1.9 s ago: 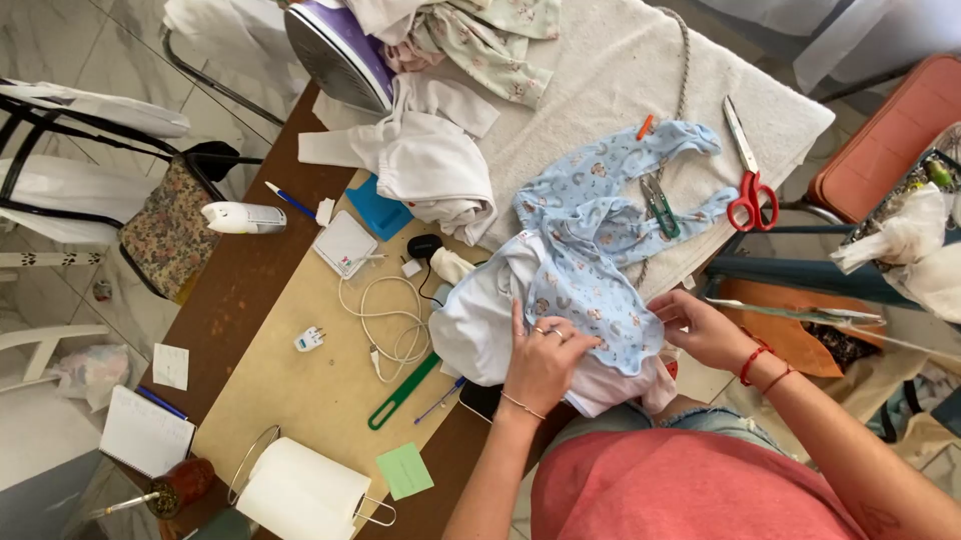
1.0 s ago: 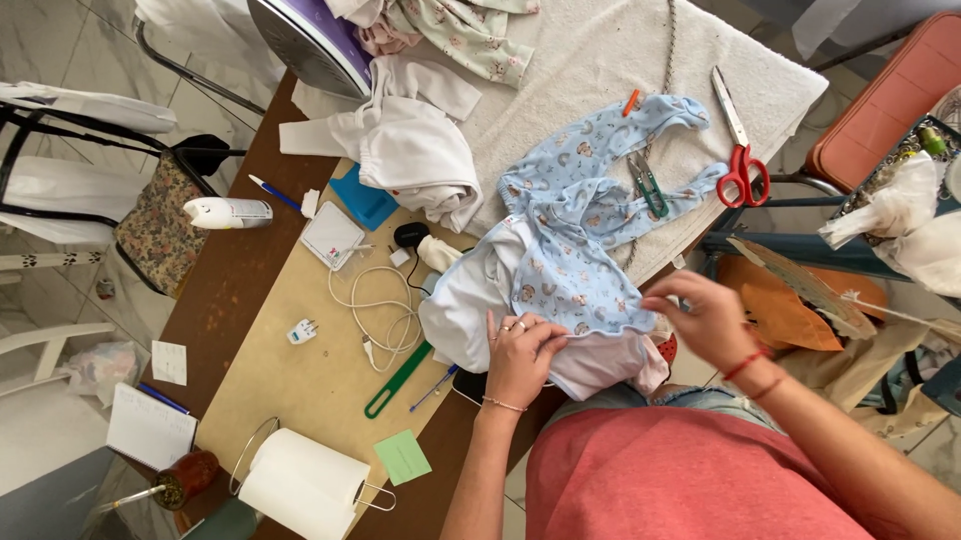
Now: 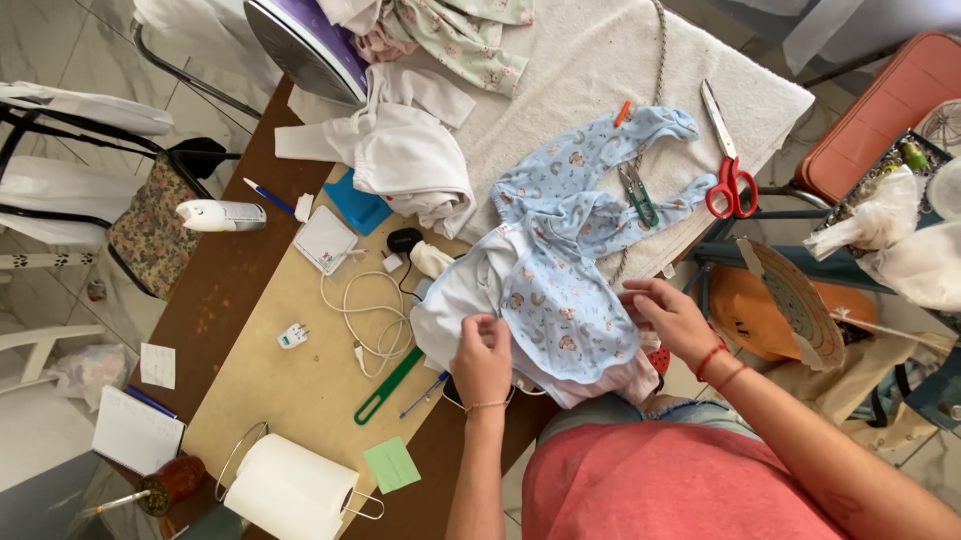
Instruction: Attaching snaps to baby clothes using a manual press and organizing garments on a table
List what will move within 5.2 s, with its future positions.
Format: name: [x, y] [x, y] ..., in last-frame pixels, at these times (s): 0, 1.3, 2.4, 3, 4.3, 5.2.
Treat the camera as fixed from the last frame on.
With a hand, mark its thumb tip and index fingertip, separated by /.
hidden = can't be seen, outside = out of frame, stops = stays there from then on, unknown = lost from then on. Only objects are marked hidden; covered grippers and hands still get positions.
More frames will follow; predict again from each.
light blue printed baby garment with white lining: [522, 303] [549, 304] [534, 294] [532, 297] [532, 299] [532, 313]
left hand: [502, 320]/[493, 322] [588, 180]/[576, 186] [527, 308]/[511, 338] [530, 359]/[521, 381] [573, 419]/[610, 383] [580, 399]/[579, 397]
right hand: [638, 300]/[622, 282] [627, 320]/[631, 312] [631, 339]/[629, 308] [659, 322]/[645, 316] [652, 363]/[632, 357] [637, 381]/[633, 350]

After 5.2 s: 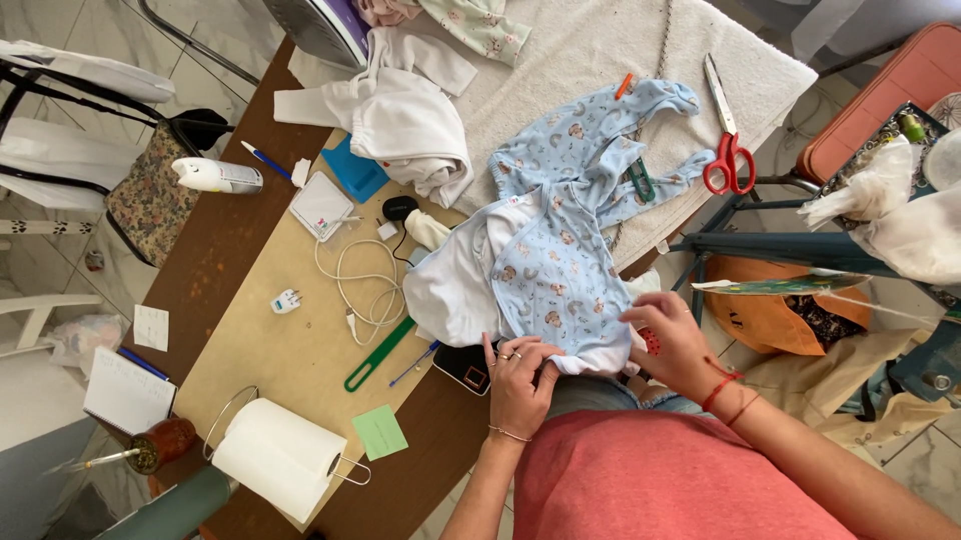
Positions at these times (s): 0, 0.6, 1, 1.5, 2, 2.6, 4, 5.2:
left hand: [563, 358]/[562, 357] [588, 382]/[578, 375] [566, 366]/[564, 380] [561, 367]/[552, 375] [561, 371]/[554, 367] [570, 360]/[567, 366] [557, 355]/[562, 361] [556, 358]/[560, 365]
right hand: [621, 347]/[619, 315] [611, 358]/[605, 355] [604, 355]/[604, 350] [607, 353]/[615, 360] [607, 353]/[617, 358] [609, 354]/[618, 356] [629, 323]/[636, 323] [632, 292]/[634, 283]

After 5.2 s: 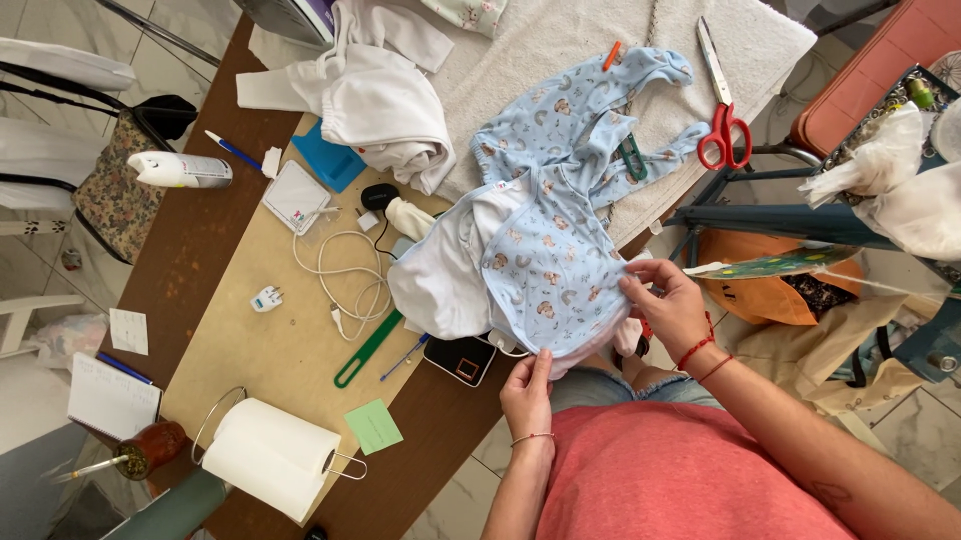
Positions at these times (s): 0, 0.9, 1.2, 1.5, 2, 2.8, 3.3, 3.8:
left hand: [546, 351]/[550, 358] [494, 310]/[472, 281] [610, 274]/[590, 231] [577, 350]/[588, 335] [539, 397]/[540, 396] [556, 372]/[570, 382] [570, 345]/[549, 345] [556, 346]/[549, 348]
right hand: [622, 281]/[624, 271] [625, 271]/[622, 274] [617, 272]/[624, 272] [603, 340]/[610, 336] [608, 363]/[608, 359] [587, 378]/[588, 376] [589, 349]/[587, 349] [589, 351]/[590, 352]

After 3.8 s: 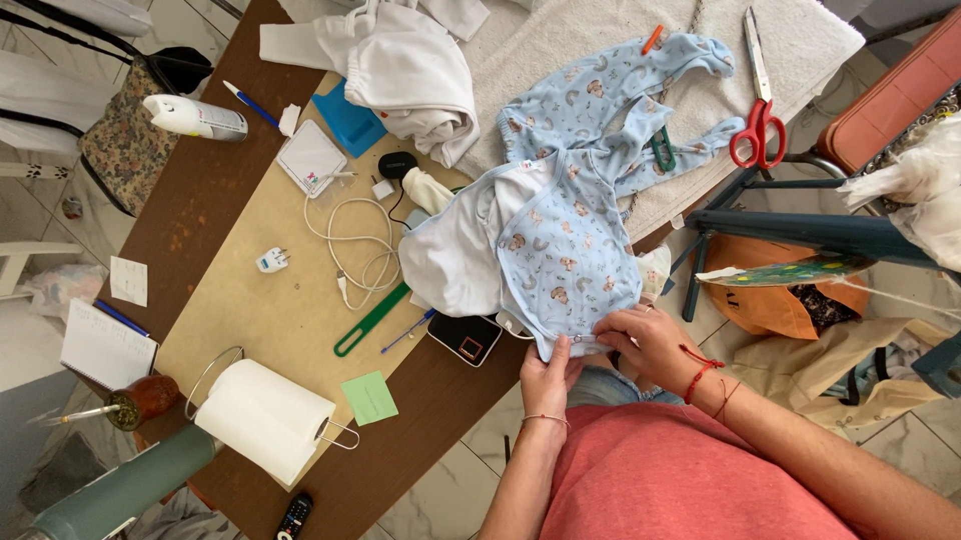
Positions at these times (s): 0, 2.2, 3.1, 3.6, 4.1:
light blue printed baby garment with white lining: [521, 247] hidden outside outside outside
right hand: [599, 337]/[599, 338] [751, 370]/[742, 359] outside outside outside

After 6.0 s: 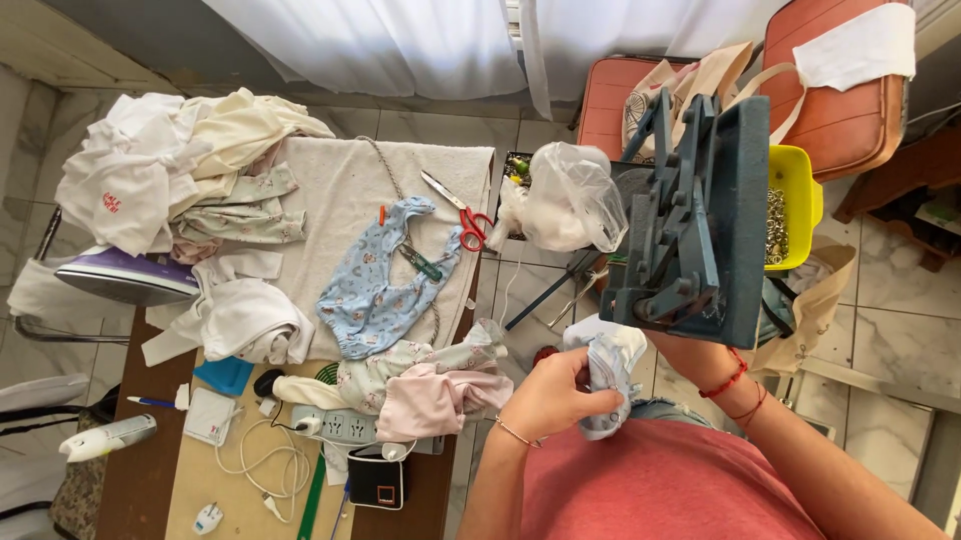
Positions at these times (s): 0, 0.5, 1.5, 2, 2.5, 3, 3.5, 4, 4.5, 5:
light blue printed baby garment with white lining: [607, 369] [600, 364] [647, 397] [658, 397] [641, 391] [635, 387] [626, 393] [599, 361] [602, 344] [582, 303]
left hand: [615, 401]/[611, 388] [618, 401]/[615, 377] [648, 457]/[634, 422] [645, 429]/[645, 394] [628, 420]/[618, 413] [633, 416]/[621, 417] [627, 409]/[619, 411] [634, 408]/[633, 401] [626, 361]/[622, 357] [611, 312]/[607, 315]
right hand: [656, 313]/[645, 292] [631, 313]/[631, 288] [659, 453]/[643, 415] [654, 424]/[653, 423] [655, 401]/[641, 406] [652, 398]/[640, 401] [648, 396]/[641, 404] [653, 412]/[639, 377] [639, 365]/[635, 363] [660, 317]/[640, 300]

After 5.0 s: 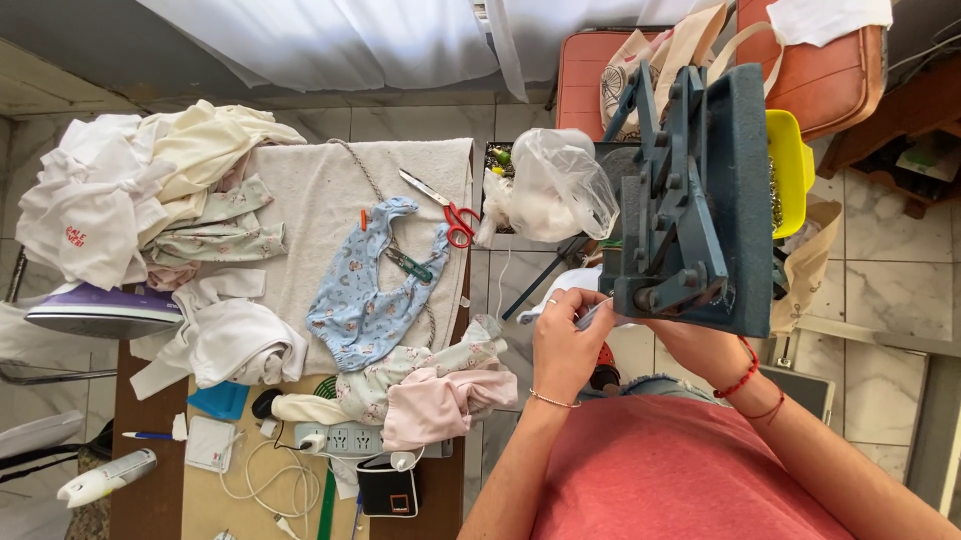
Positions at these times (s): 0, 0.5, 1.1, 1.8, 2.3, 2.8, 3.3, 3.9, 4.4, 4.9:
light blue printed baby garment with white lining: [578, 297] [605, 326] [566, 269] [571, 270] [602, 392] [625, 387] [624, 386] [629, 394] [638, 387] [653, 387]
left hand: [609, 304]/[605, 307] [606, 298]/[603, 303] [609, 296]/[607, 299] [607, 296]/[602, 300] [637, 448]/[630, 457] [570, 373]/[569, 379] [614, 447]/[643, 446] [628, 430]/[660, 434] [697, 461]/[671, 441] [666, 420]/[666, 432]
right hand: [660, 304]/[637, 288] [655, 310]/[639, 289] [648, 310]/[634, 287] [664, 293]/[638, 282] [676, 476]/[644, 442] [676, 464]/[656, 450] [670, 469]/[664, 457] [675, 443]/[675, 460] [672, 440]/[680, 453] [725, 238]/[741, 247]

